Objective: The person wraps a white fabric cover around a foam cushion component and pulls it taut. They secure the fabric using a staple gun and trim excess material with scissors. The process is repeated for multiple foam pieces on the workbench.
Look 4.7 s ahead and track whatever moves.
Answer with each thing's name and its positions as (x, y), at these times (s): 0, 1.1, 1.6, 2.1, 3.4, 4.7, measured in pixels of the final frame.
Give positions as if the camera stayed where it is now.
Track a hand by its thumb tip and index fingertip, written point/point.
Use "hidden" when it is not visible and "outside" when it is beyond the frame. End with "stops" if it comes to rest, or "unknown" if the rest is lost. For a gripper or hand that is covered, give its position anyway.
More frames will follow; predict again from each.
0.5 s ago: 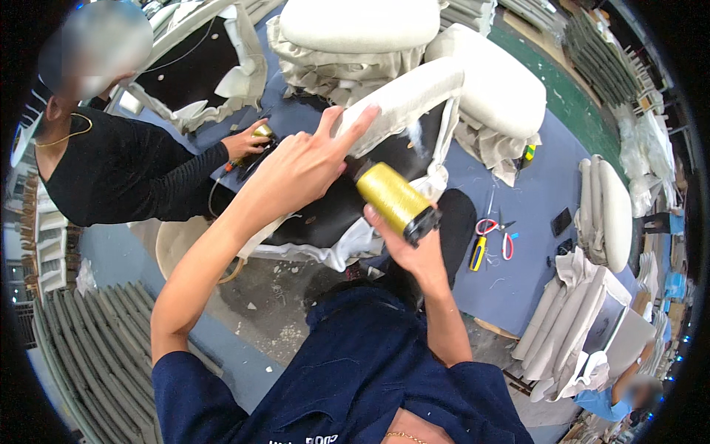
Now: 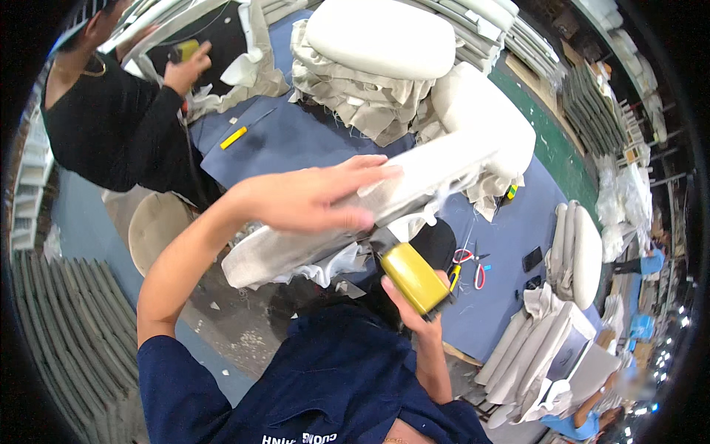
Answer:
yellow pneumatic staple gun: (413, 275) (341, 236) (342, 251) (354, 274) (319, 290) (298, 313)
fabric-covered cushion with black backing: (366, 211) (335, 188) (345, 195) (343, 200) (325, 205) (313, 201)
left hand: (363, 216)/(398, 168) (296, 185)/(292, 155) (285, 219)/(314, 162) (299, 233)/(313, 169) (263, 258)/(283, 186) (245, 292)/(249, 226)
right hand: (382, 279)/(392, 271) (331, 244)/(342, 230) (334, 266)/(342, 245) (333, 286)/(337, 266) (309, 299)/(309, 278) (296, 325)/(291, 303)

